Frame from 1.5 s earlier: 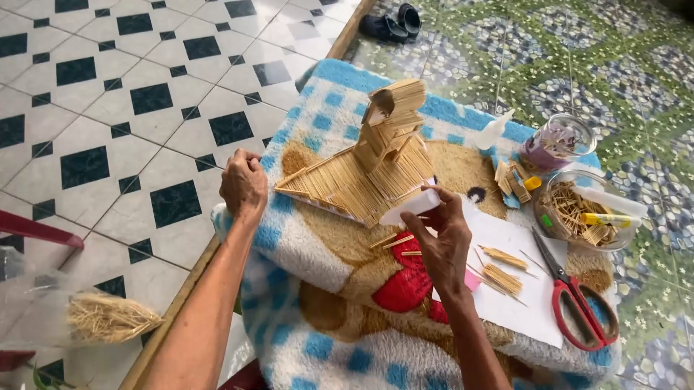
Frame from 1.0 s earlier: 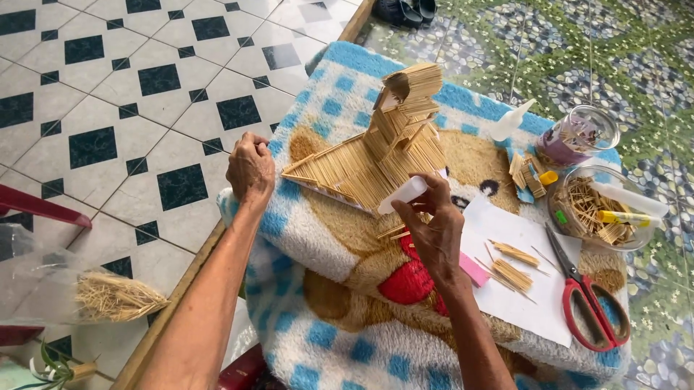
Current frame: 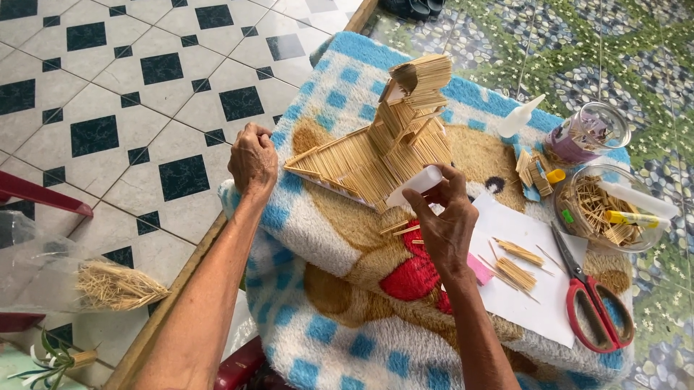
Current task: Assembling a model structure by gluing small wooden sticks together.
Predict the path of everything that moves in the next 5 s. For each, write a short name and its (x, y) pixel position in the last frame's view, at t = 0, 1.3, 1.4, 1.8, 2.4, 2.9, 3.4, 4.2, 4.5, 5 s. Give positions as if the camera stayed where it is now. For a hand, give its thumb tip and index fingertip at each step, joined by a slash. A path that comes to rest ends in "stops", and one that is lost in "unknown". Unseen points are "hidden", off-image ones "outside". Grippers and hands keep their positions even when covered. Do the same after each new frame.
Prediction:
translucent white glue bottle: (416, 185) (487, 158) (499, 153) (445, 173) (426, 180) (423, 180) (437, 170) (469, 139) (468, 139) (430, 177)
right hand: (408, 191)/(433, 168) (483, 156)/(516, 138) (500, 149)/(529, 133) (437, 175)/(475, 150) (416, 185)/(446, 159) (415, 185)/(440, 156) (439, 167)/(465, 149) (465, 135)/(509, 117) (463, 136)/(507, 115) (420, 179)/(453, 158)

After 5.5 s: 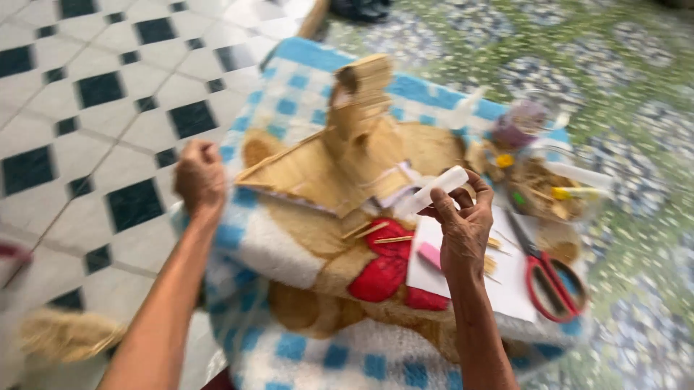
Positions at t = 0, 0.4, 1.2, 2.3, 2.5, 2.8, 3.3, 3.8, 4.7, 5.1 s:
translucent white glue bottle: (436, 190) (622, 166) (572, 152) (539, 164) stops
yellow glue stick: (573, 194) (573, 194) (573, 194) (573, 194) (573, 194) (573, 194) (573, 194) (574, 192) (393, 177) (386, 180)
left hand: (208, 151)/(212, 151) (211, 150)/(215, 151) (212, 149)/(213, 152) (213, 150)/(213, 151) (212, 150)/(212, 151) (213, 150)/(213, 149) (210, 149)/(213, 150) (218, 150)/(222, 149) (342, 213)/(341, 204) (327, 213)/(339, 206)
right hand: (437, 189)/(463, 174) (618, 167)/(656, 144) (572, 146)/(601, 134) (537, 156)/(564, 146) (546, 158)/(565, 150) (537, 162)/(557, 153) (626, 183)/(617, 178) (591, 196)/(594, 183) (382, 190)/(404, 163) (376, 191)/(397, 168)

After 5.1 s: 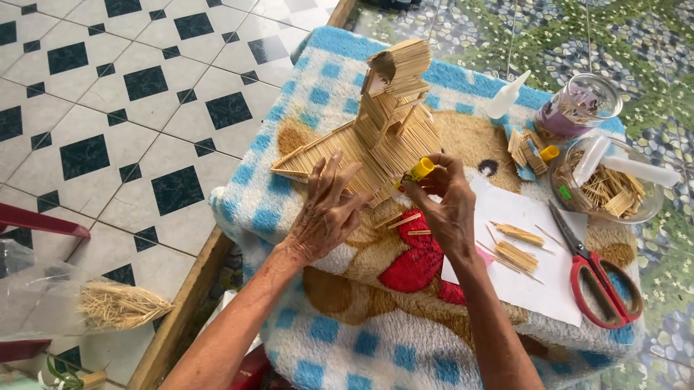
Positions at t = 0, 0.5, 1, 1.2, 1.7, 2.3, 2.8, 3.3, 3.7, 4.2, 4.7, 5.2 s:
yellow glue stick: (416, 172) (407, 180) (403, 177) (406, 175) (403, 179) (401, 186) (438, 197) stops
right hand: (406, 183)/(429, 161) (400, 191)/(421, 167) (399, 184)/(422, 163) (403, 178)/(427, 160) (404, 182)/(430, 163) (398, 192)/(423, 172) (443, 205)/(447, 187) (375, 212)/(386, 202) (371, 211)/(385, 201) (372, 212)/(377, 202) (375, 210)/(374, 204) (393, 204)/(392, 195)

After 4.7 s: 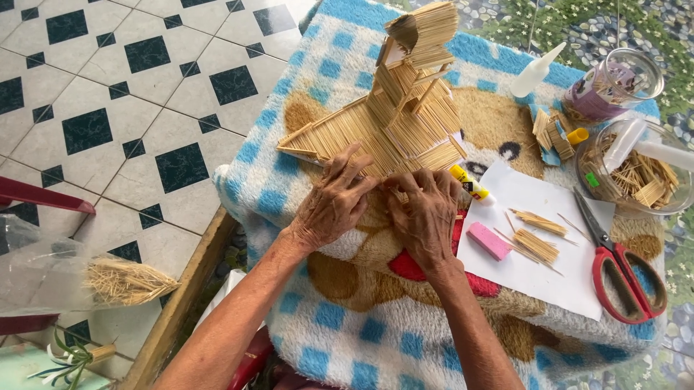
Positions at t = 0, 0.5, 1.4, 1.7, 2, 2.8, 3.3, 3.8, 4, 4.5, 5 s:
yellow glue stick: (472, 184) (472, 184) (410, 162) (410, 161) (434, 171) (440, 170) (455, 172) (461, 176) (459, 176) (488, 202) (479, 197)
left hand: (363, 190)/(380, 183) (363, 194)/(381, 182) (364, 193)/(385, 181) (364, 194)/(384, 182) (371, 190)/(384, 183) (380, 189)/(384, 182) (382, 191)/(389, 185) (384, 191)/(389, 186) (383, 192)/(386, 186) (403, 186)/(383, 175) (399, 189)/(386, 177)
right hand: (390, 194)/(389, 187) (409, 187)/(408, 177) (403, 169)/(425, 146) (402, 169)/(424, 146) (423, 179)/(449, 157) (413, 175)/(436, 157) (422, 177)/(447, 158) (429, 180)/(453, 161) (425, 181)/(449, 163) (442, 199)/(467, 179) (433, 198)/(457, 178)

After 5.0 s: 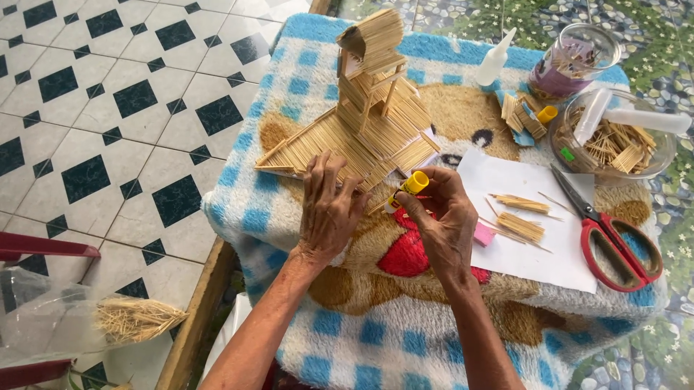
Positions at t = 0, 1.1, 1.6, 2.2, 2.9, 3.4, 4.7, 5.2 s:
yellow glue stick: (409, 187) (386, 165) (356, 169) (344, 172) (346, 172) (386, 163) (446, 188) (451, 190)
left hand: (372, 192)/(358, 182) (348, 183)/(342, 188) (336, 178)/(329, 181) (331, 178)/(323, 182) (332, 179)/(322, 183) (345, 187)/(334, 188) (341, 195)/(357, 195) (352, 196)/(365, 196)
right hand: (399, 195)/(420, 173) (378, 174)/(395, 152) (353, 177)/(368, 156) (346, 183)/(358, 159) (349, 179)/(361, 158) (387, 163)/(408, 145) (425, 194)/(446, 172) (426, 196)/(449, 175)

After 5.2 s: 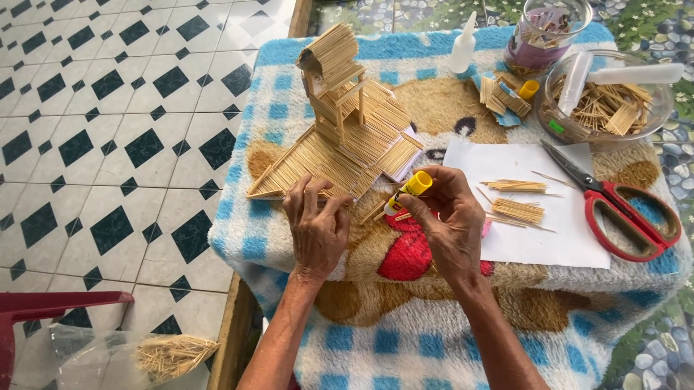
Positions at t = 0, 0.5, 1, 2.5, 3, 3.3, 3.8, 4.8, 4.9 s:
yellow glue stick: (409, 191) (409, 193) (404, 195) (576, 108) (598, 115) (604, 100) stops
left hand: (337, 207)/(349, 205) (348, 203)/(346, 201) (350, 201)/(344, 200) (350, 204)/(342, 200) (343, 201)/(341, 203) stops
right hand: (399, 198)/(419, 172) (401, 201)/(419, 174) (397, 202)/(415, 178) (559, 127)/(603, 70) (612, 125)/(603, 108) (449, 179)/(441, 163) (365, 221)/(343, 212) (363, 221)/(347, 207) (363, 221)/(347, 206)

